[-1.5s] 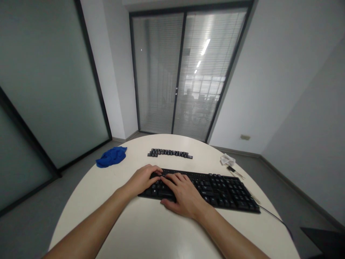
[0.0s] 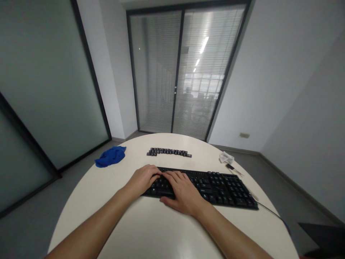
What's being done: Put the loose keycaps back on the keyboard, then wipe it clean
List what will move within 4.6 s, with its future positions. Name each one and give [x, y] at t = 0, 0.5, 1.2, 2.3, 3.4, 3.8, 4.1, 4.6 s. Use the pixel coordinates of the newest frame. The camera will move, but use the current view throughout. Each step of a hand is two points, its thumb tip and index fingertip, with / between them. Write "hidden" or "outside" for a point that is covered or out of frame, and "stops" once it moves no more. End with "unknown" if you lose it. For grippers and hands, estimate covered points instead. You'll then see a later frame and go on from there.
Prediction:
small black keycap: [155, 154] [155, 154] [155, 154] [155, 154] [157, 154] [158, 155] [159, 157] [161, 169]
left hand: [158, 176]/[162, 177] [157, 176]/[161, 174] [153, 185]/[161, 177] [153, 160]/[154, 158] [155, 156]/[158, 157] [157, 158]/[160, 161] [159, 159]/[161, 156] [160, 168]/[163, 166]
right hand: [162, 200]/[161, 175] [162, 200]/[160, 177] [162, 200]/[161, 177] [163, 200]/[162, 178] [165, 201]/[165, 178] [165, 201]/[165, 178] [165, 202]/[165, 177] [163, 189]/[166, 178]

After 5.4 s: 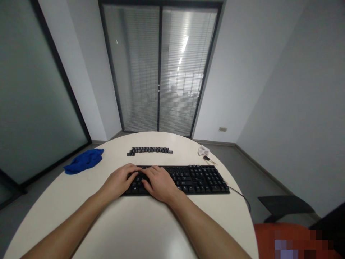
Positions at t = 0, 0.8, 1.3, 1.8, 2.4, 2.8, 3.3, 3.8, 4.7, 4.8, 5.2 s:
left hand: [138, 172]/[143, 171] [135, 171]/[138, 170] [137, 171]/[141, 169] [136, 172]/[140, 169] [137, 174]/[141, 173] [137, 174]/[142, 173] [133, 172]/[138, 170] [131, 182]/[141, 172] [132, 167]/[135, 167] [130, 164]/[133, 164] [130, 158]/[133, 155]
right hand: [143, 182]/[141, 172] [144, 180]/[143, 172] [145, 180]/[144, 173] [145, 179]/[144, 172] [145, 179]/[143, 173] [144, 180]/[141, 174] [140, 186]/[138, 175] [137, 195]/[138, 176] stops

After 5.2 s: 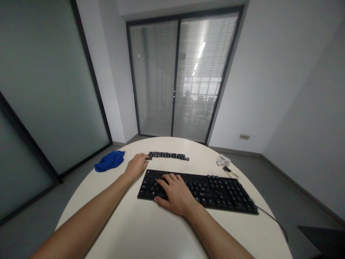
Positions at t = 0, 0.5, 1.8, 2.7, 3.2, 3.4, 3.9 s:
small black keycap: [150, 158] [152, 157] [152, 170] [152, 171] [151, 176] stops
left hand: [147, 162]/[150, 159] [152, 160]/[154, 160] [153, 176]/[153, 168] [151, 174]/[155, 170] [150, 178]/[153, 176] stops
right hand: [155, 199]/[157, 182] [155, 199]/[157, 182] [158, 186]/[157, 177] [160, 182]/[159, 180] [159, 185]/[157, 180] stops

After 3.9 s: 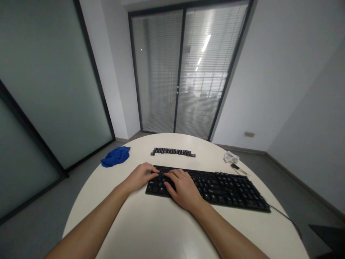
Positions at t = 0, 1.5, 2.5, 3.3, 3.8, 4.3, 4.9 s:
left hand: [158, 174]/[159, 173] [156, 173]/[159, 175] [153, 177]/[157, 177] [155, 178]/[158, 178] [150, 165]/[153, 164] [149, 164]/[150, 158] [152, 156]/[155, 154]
right hand: [166, 183]/[164, 175] [162, 188]/[160, 174] [159, 194]/[159, 174] stops

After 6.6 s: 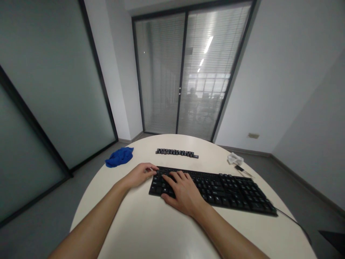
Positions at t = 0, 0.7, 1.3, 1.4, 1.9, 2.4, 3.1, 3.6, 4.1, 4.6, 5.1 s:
black keyboard: [210, 189] [210, 189] [210, 189] [210, 189] [210, 189] [210, 189] [206, 189] [200, 188] [197, 185] stops
left hand: [157, 173]/[159, 171] [158, 174]/[160, 174] [158, 172]/[159, 174] [158, 170]/[159, 172] [157, 171]/[156, 166] [157, 171]/[159, 162] [167, 181]/[167, 168] [168, 175]/[169, 164] [193, 183]/[192, 175] stops
right hand: [163, 195]/[163, 176] [162, 195]/[162, 176] [159, 195]/[158, 175] [159, 196]/[159, 175] [159, 197]/[159, 175] [158, 196]/[159, 175] [181, 204]/[184, 175] [175, 196]/[178, 173] [205, 171]/[203, 171] [199, 166]/[198, 158] [199, 161]/[199, 161]

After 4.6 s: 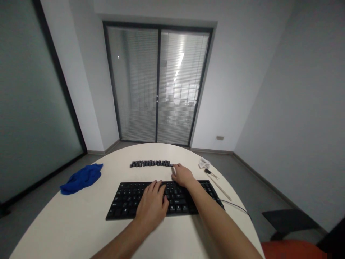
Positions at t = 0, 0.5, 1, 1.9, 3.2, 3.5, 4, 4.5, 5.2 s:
wide black keycap: [172, 165] [173, 169] [179, 179] [179, 185] [175, 186] stops
left hand: [165, 196]/[166, 186] [165, 196]/[166, 186] [164, 195]/[166, 186] [164, 196]/[167, 186] [161, 195]/[167, 185] [166, 198]/[173, 185] [165, 197]/[173, 186] stops
right hand: [173, 174]/[173, 166] [174, 170]/[173, 169] [181, 180]/[178, 180] [179, 188]/[177, 187] [177, 190]/[173, 188] [178, 188]/[174, 186] [177, 186]/[174, 186] [176, 186]/[174, 186] [177, 188]/[175, 187]

